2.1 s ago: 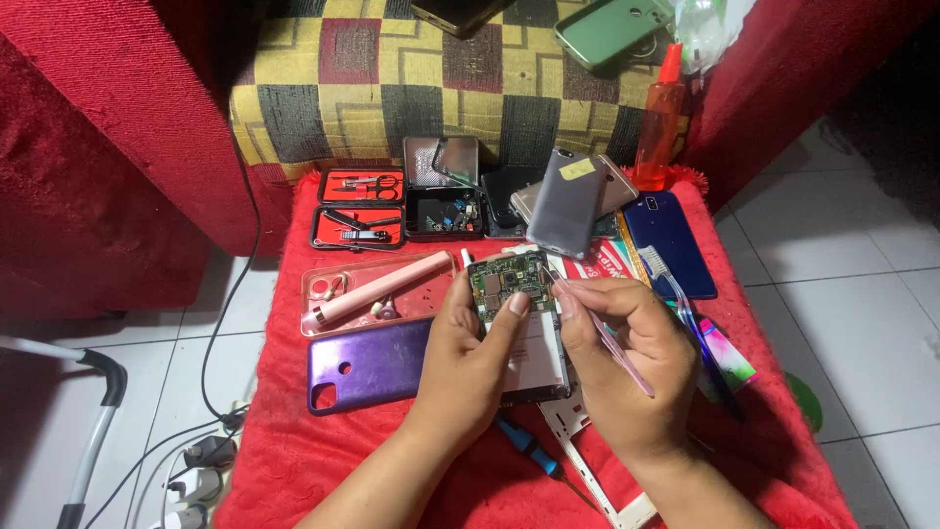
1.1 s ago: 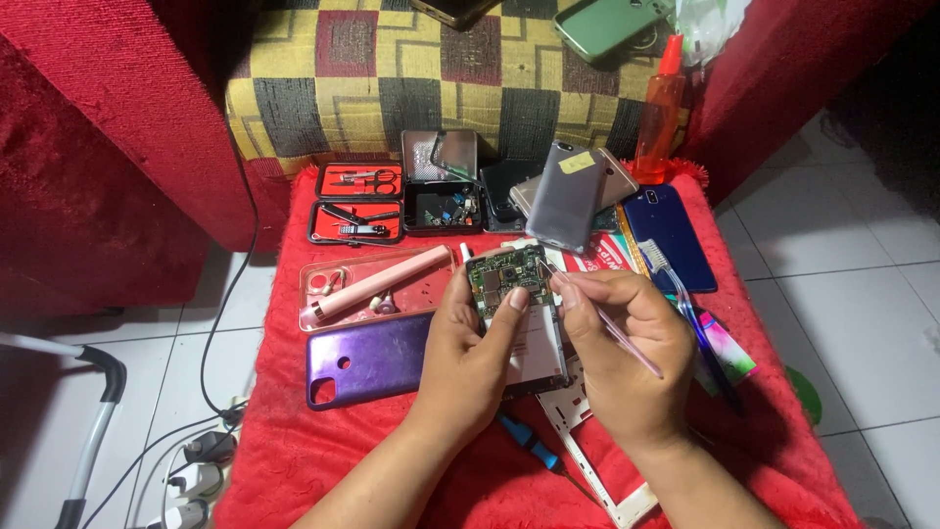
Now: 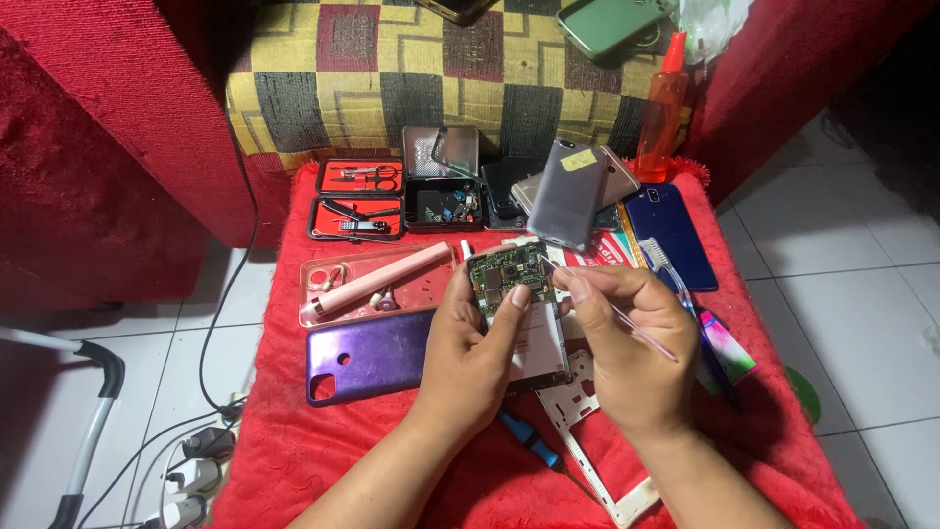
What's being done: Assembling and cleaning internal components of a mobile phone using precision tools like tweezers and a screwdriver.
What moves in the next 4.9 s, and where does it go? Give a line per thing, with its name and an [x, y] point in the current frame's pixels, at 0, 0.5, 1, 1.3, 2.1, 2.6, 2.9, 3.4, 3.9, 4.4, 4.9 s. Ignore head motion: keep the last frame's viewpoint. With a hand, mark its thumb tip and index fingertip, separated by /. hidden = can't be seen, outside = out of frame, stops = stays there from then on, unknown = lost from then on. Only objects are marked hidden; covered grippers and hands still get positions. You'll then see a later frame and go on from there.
opened phone with exposed circuit board: [521, 317] [519, 318] [520, 317] [514, 313] [511, 313] [510, 311] [510, 312] [509, 310] [506, 309] stops
pink tweezers: [615, 312] [612, 312] [622, 311] [607, 317] [597, 318] [607, 313] [602, 313] [609, 309] [597, 326] stops
left hand: [521, 289]/[519, 264] [519, 290]/[518, 263] [522, 288]/[520, 262] [509, 283]/[492, 248] [512, 281]/[505, 259] [511, 280]/[502, 250] [510, 280]/[503, 256] [511, 279]/[506, 262] [501, 274]/[502, 246] stops
right hand: [582, 288]/[581, 283] [579, 290]/[582, 283] [588, 287]/[588, 284] [575, 296]/[579, 287] [563, 297]/[567, 292] [571, 292]/[571, 287] [571, 294]/[569, 286] [574, 287]/[577, 283] [558, 303]/[566, 298] stops

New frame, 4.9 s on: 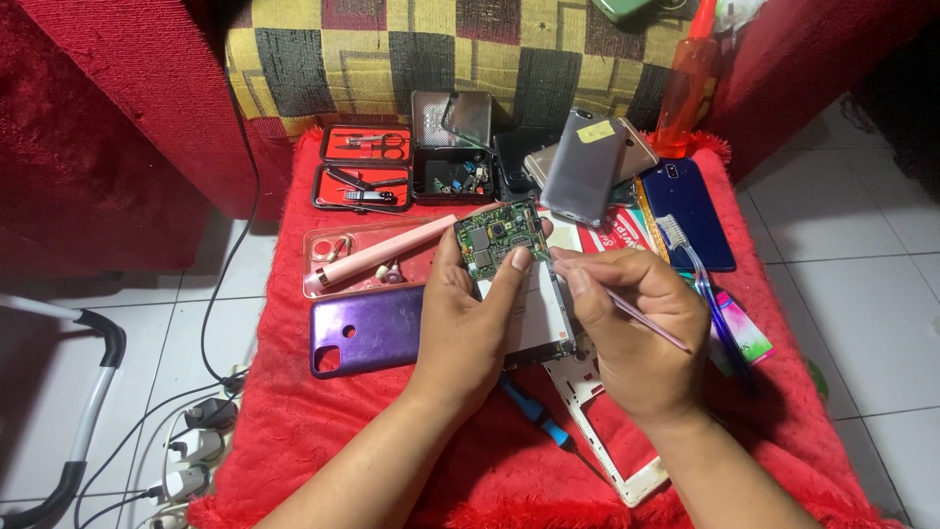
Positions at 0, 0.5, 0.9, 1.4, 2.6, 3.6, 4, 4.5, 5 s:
pink tweezers: [615, 300] [614, 298] [622, 293] [615, 298] [593, 308] [603, 304] stops
left hand: [523, 249]/[512, 216] [524, 250]/[512, 217] [522, 250]/[510, 215] [518, 251]/[493, 203] [512, 245]/[490, 204] [515, 247]/[505, 217] [514, 243]/[507, 221] stops

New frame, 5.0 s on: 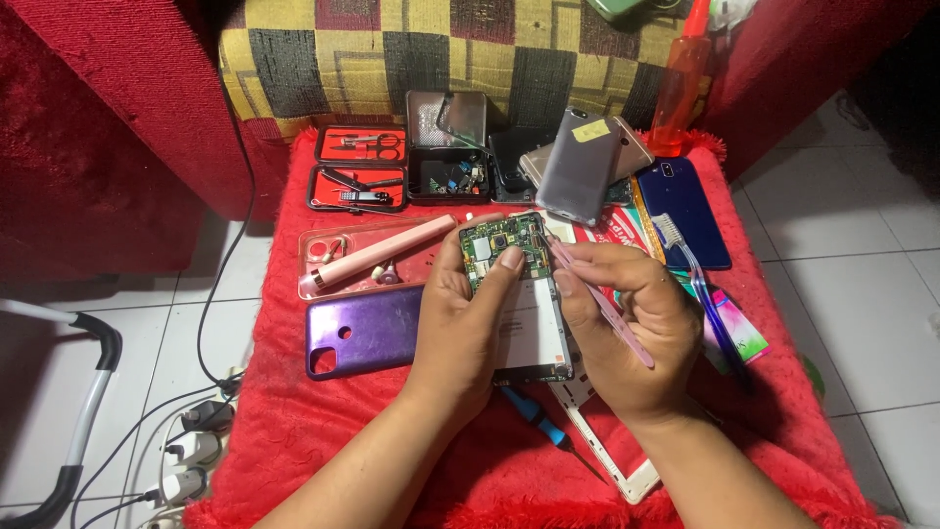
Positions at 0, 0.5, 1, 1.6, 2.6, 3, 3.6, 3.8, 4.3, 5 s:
opened phone with exposed circuit board: [515, 297] [519, 297] [524, 299] [544, 289] [489, 252] [476, 241] [476, 244] [472, 246] stops
pink tweezers: [599, 298] [595, 293] [608, 288] [646, 256] [649, 263] [646, 296] [629, 288] [628, 288] [611, 290] [629, 293]
left hand: [515, 253]/[504, 226] [515, 252]/[506, 230] [519, 254]/[510, 226] [557, 285]/[528, 248] [480, 231]/[474, 202] [509, 254]/[489, 204] [512, 252]/[487, 212] [509, 251]/[485, 213] [507, 248]/[488, 208] [451, 223]/[499, 204]
right hand: [567, 284]/[580, 273] [561, 278]/[577, 266] [575, 266]/[587, 256] [609, 236]/[612, 214] [694, 234]/[601, 218] [590, 276]/[579, 259] [586, 269]/[581, 256] [589, 271]/[590, 263] [571, 281]/[571, 266] [586, 281]/[588, 282]

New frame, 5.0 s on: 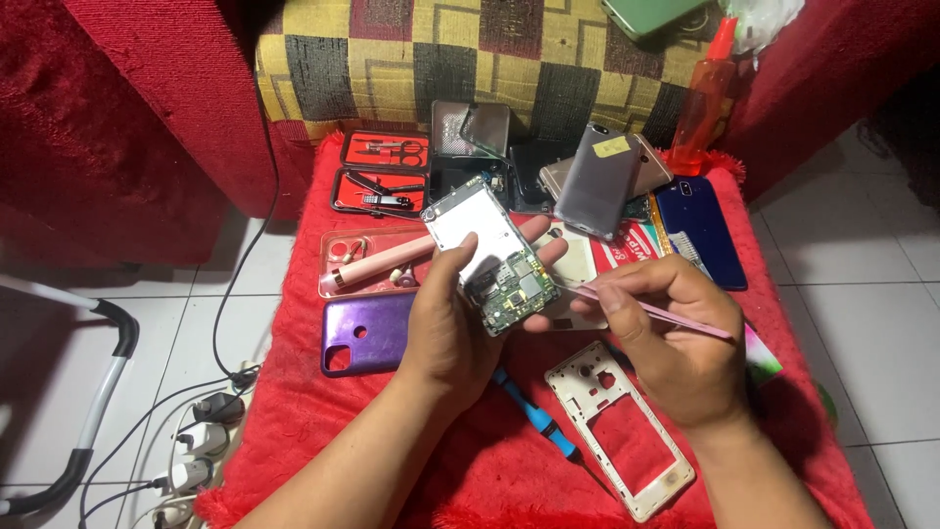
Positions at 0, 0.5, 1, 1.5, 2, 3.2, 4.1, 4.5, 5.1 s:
opened phone with exposed circuit board: [491, 256] [488, 260] [474, 243] [529, 232] [557, 273] [571, 333] [574, 341] stops
pink tweezers: [649, 310] [632, 320] hidden hidden hidden hidden hidden hidden hidden
blue screwdriver: [538, 420] [538, 420] [538, 420] [538, 420] [538, 420] [699, 270] [718, 285] [714, 289] [651, 278]
left hand: [476, 231]/[522, 215] [402, 226]/[515, 221] [441, 227]/[495, 196] [517, 242]/[514, 223] [496, 225]/[597, 248] [585, 343]/[566, 244] [586, 310]/[573, 261] [604, 319]/[590, 260] [595, 314]/[581, 273]
right hand: [606, 296]/[608, 296] [586, 313]/[586, 309] [677, 248]/[676, 257] [591, 300]/[595, 304] [625, 266]/[617, 246] [650, 291]/[786, 215] [675, 299]/[823, 275] [669, 301]/[809, 284] [636, 303]/[699, 278]

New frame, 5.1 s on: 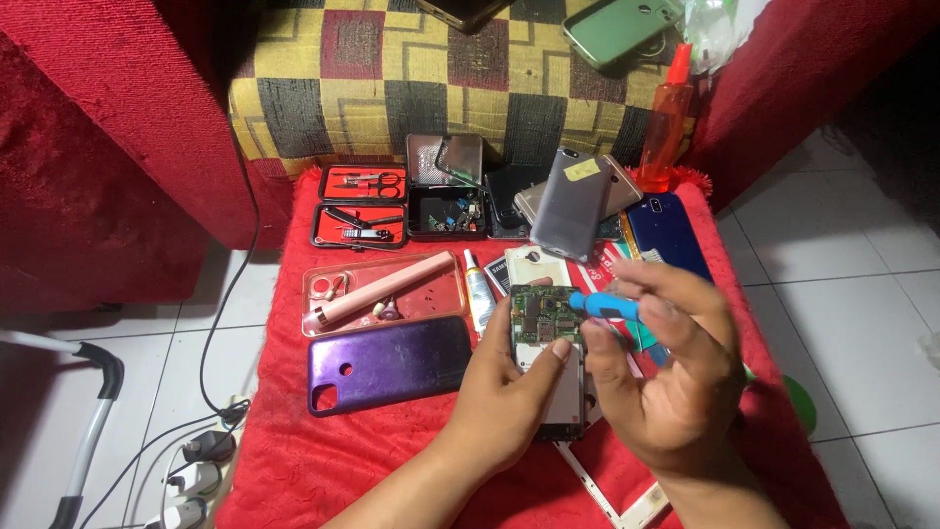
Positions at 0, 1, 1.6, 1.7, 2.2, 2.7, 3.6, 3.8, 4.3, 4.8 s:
opened phone with exposed circuit board: [549, 363] [548, 361] [547, 359] [541, 357] [542, 355] [544, 355] [545, 355] [543, 355] [545, 355] [464, 307]
blue screwdriver: [611, 307] [615, 284] [624, 276] [608, 282] [615, 272] [631, 277] [639, 276] [642, 273] [641, 276] [674, 275]
left hand: [566, 337]/[553, 296] [567, 337]/[552, 299] [567, 334]/[552, 296] [557, 334]/[540, 294] [558, 332]/[532, 288] [561, 334]/[515, 283] [562, 330]/[543, 289] [563, 330]/[540, 287] [564, 331]/[544, 287] [465, 293]/[438, 236]
right hand: [598, 332]/[650, 311] [603, 300]/[652, 264] [647, 303]/[669, 248] [594, 292]/[640, 264] [609, 296]/[653, 251] [646, 300]/[679, 245] [615, 297]/[690, 250] [620, 292]/[697, 251] [617, 293]/[693, 255] [653, 289]/[743, 257]

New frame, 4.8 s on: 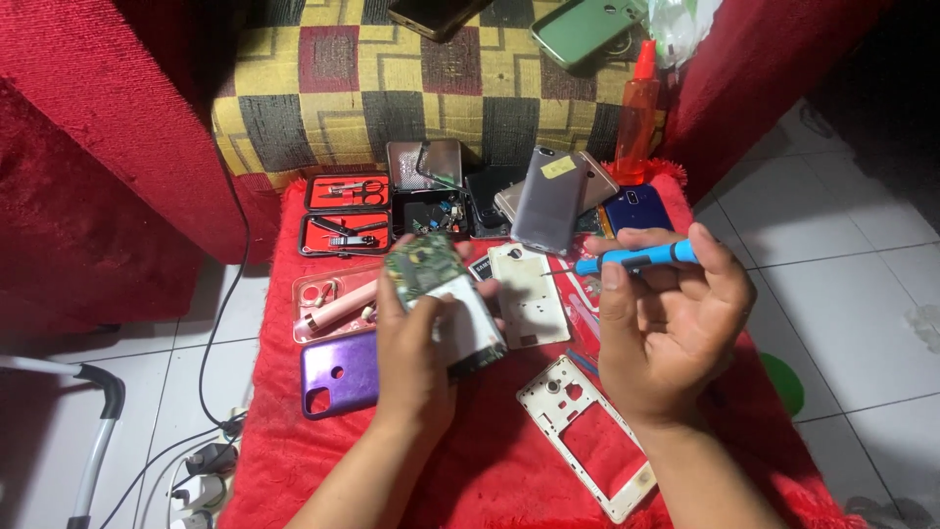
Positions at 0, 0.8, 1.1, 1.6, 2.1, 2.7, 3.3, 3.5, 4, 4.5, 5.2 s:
opened phone with exposed circuit board: [445, 304] [504, 358] [510, 349] [449, 321] [373, 289] [492, 357] [517, 368] [514, 368] [515, 371] [508, 363] [493, 339]
blue screwdriver: [632, 260] [594, 249] [598, 248] [692, 240] [652, 266] hidden hidden hidden [611, 330] [613, 332] [619, 345]
left hand: [444, 291]/[416, 238] [464, 269]/[535, 269] [465, 269]/[561, 282] [408, 262]/[468, 245] [319, 236]/[384, 208] [448, 282]/[524, 262] [484, 295]/[542, 302] [480, 293]/[551, 322] [486, 292]/[570, 322] [473, 283]/[551, 302] [514, 365]/[518, 271]
right hand: [617, 276]/[694, 239] [583, 264]/[629, 217] [582, 265]/[626, 217] [696, 262]/[692, 187] [631, 253]/[624, 256] [595, 298]/[582, 286] [522, 351]/[537, 295] [519, 355]/[536, 297] [568, 303]/[544, 291] [540, 331]/[545, 296] [545, 346]/[540, 315]

